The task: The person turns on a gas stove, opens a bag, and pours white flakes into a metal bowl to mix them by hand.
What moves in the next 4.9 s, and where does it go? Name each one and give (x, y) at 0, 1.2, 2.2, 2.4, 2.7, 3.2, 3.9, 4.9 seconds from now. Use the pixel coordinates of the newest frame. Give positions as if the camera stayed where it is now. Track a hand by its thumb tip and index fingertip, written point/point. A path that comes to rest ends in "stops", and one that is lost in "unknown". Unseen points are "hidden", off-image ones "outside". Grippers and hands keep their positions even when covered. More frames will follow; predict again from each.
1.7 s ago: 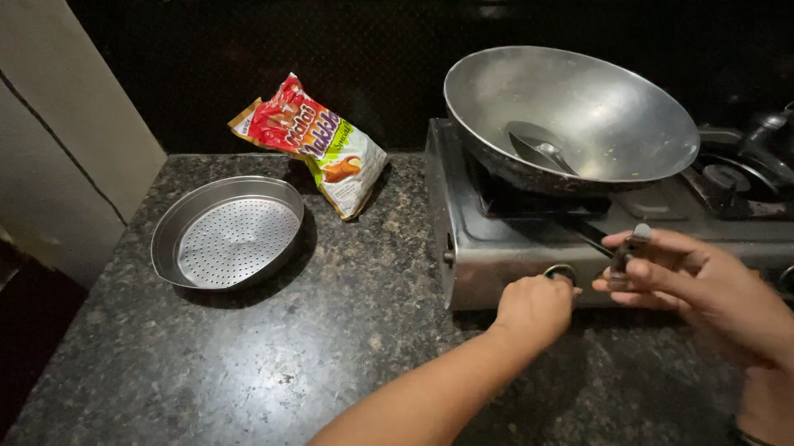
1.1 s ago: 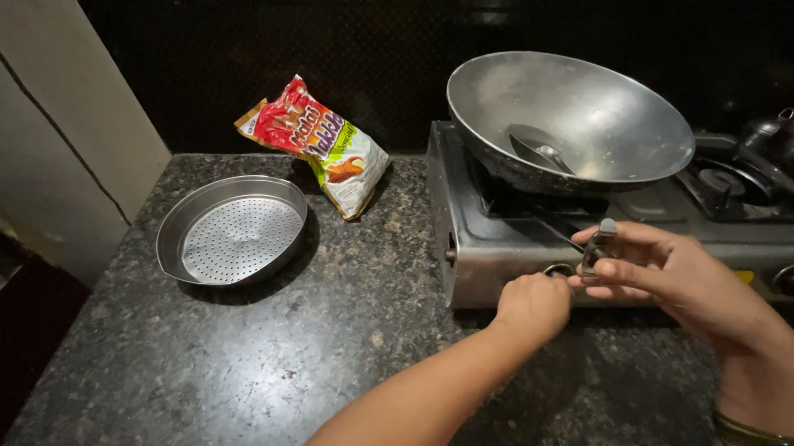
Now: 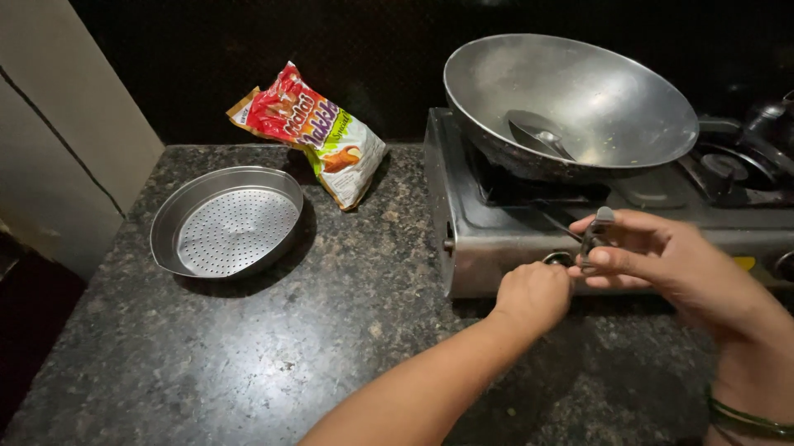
metal gas lighter: (586, 240) (613, 213) (619, 208) stops
right hand: (597, 254)/(578, 234) (600, 235)/(625, 213) (572, 266)/(574, 269) (570, 266)/(573, 268) (570, 265)/(572, 266) (569, 265)/(571, 265) (565, 265)/(567, 262) (562, 267)/(565, 266)

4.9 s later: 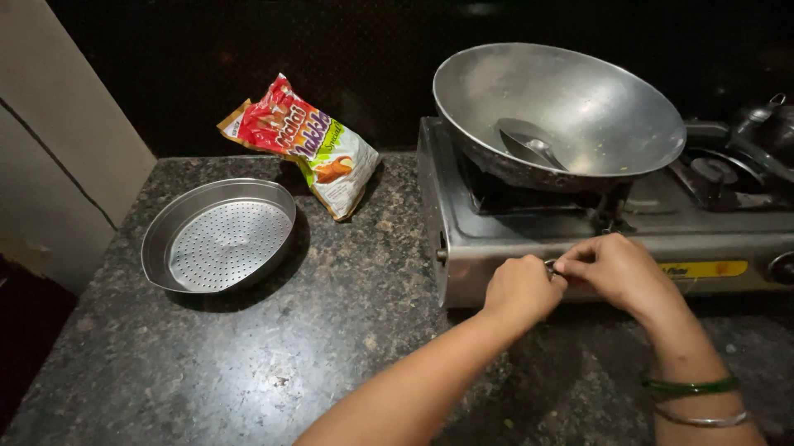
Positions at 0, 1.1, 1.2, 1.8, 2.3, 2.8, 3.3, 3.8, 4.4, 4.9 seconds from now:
black stove knob: (551, 268) (577, 270) stops
left hand: (561, 280)/(540, 283) (601, 164)/(562, 163) (589, 154)/(559, 151) (609, 102)/(572, 93) (605, 95)/(571, 90) (592, 160)/(560, 160) (606, 204)/(597, 189) (569, 267)/(563, 248) (546, 269)/(544, 266) (548, 272)/(543, 275)
right hand: (560, 268)/(563, 267) (593, 153)/(582, 134) (594, 139)/(579, 115) (610, 65)/(587, 39) (607, 56)/(585, 33) (584, 140)/(569, 117) (605, 195)/(608, 169) (573, 255)/(573, 229) (555, 277)/(542, 252) (553, 279)/(543, 258)

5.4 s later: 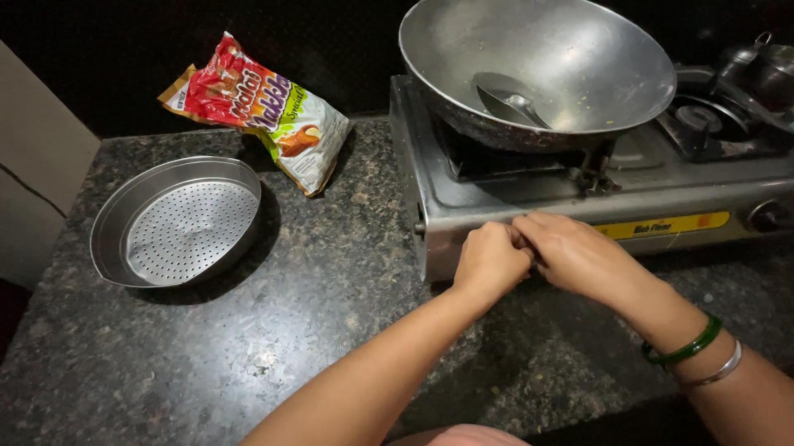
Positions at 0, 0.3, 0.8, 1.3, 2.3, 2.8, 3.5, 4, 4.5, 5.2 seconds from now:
left hand: (529, 251)/(525, 255) (528, 252)/(525, 256) (529, 252)/(525, 256) (530, 254)/(524, 256) (595, 167)/(572, 173) outside/(623, 10) outside outside outside (547, 88)/(551, 85)
right hand: (537, 259)/(522, 241) (540, 257)/(523, 239) (539, 254)/(524, 240) (543, 255)/(523, 239) (619, 208)/(602, 120) (629, 23)/outside outside outside outside (534, 106)/(504, 50)

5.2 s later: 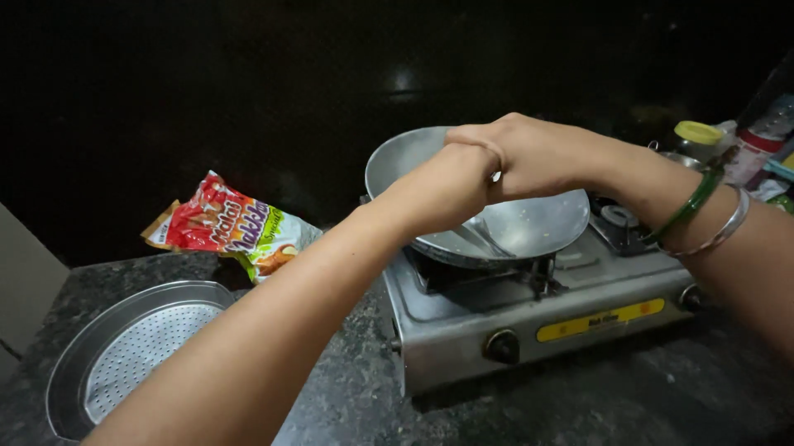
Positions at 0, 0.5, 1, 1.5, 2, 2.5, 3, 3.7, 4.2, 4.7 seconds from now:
left hand: (487, 189)/(490, 186) (475, 202)/(490, 189) (462, 189)/(475, 168) (501, 171)/(507, 149) (619, 9)/outside outside outside (497, 122)/(497, 122) (474, 163)/(476, 158) (441, 207)/(441, 190)
right hand: (478, 204)/(450, 166) (469, 222)/(460, 188) (459, 219)/(442, 164) (489, 204)/(473, 146) (592, 77)/outside (583, 31)/outside (539, 66)/outside (481, 166)/(488, 102) (462, 200)/(460, 145) (472, 240)/(458, 190)

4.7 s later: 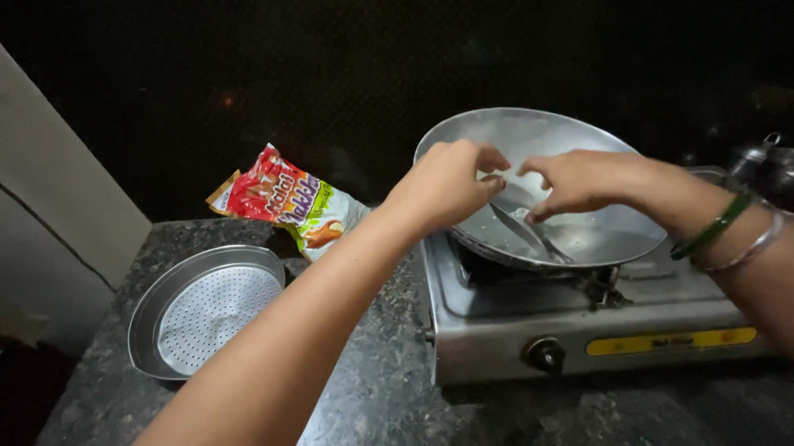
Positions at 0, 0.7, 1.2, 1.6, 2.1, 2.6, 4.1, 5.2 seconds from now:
steel serving spoon: (524, 221) (527, 147) (318, 187) (283, 280) (306, 315) (355, 310) (330, 318) (330, 318)
perforated steel bowl: (205, 310) (205, 310) (205, 310) (205, 310) (187, 315) (214, 324) (159, 327) (159, 327)
red, green and white plastic bag: (295, 202) (295, 202) (295, 202) (295, 202) (295, 202) (295, 202) (273, 198) (276, 219)
left hand: (501, 184)/(503, 166) (445, 193)/(451, 182) (325, 239)/(331, 228) (281, 313)/(288, 301) (277, 340)/(278, 317) (283, 358)/(293, 335) (250, 242)/(235, 209) (218, 195)/(216, 188)
right hand: (529, 223)/(519, 169) (567, 160)/(567, 141) (390, 199)/(394, 171) (337, 299)/(348, 279) (343, 338)/(353, 322) (377, 336)/(388, 322) (264, 231)/(259, 216) (258, 195)/(235, 156)

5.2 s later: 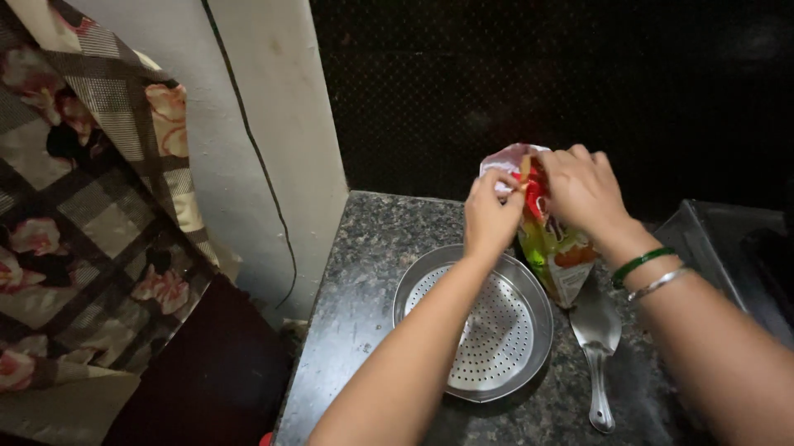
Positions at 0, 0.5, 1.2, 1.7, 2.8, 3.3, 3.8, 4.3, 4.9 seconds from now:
red, green and white plastic bag: (546, 223) (537, 198) (556, 210) (561, 210) (560, 218) (554, 214) (543, 201) (531, 204) (526, 185)
handful of white flakes: hidden hidden hidden hidden hidden hidden (542, 142) (549, 116) (493, 269)
left hand: (519, 191)/(513, 183) (535, 136)/(538, 144) (546, 185)/(539, 186) (538, 194)/(526, 171) (546, 223)/(525, 210) (531, 219)/(519, 183) (524, 170)/(526, 130) (500, 175)/(501, 155) (481, 190)/(488, 168)
right hand: (546, 196)/(533, 151) (577, 170)/(573, 147) (553, 198)/(577, 194) (532, 220)/(528, 226) (547, 232)/(541, 232) (537, 203)/(533, 197) (543, 172)/(543, 141) (548, 150)/(551, 125) (498, 296)/(496, 275)

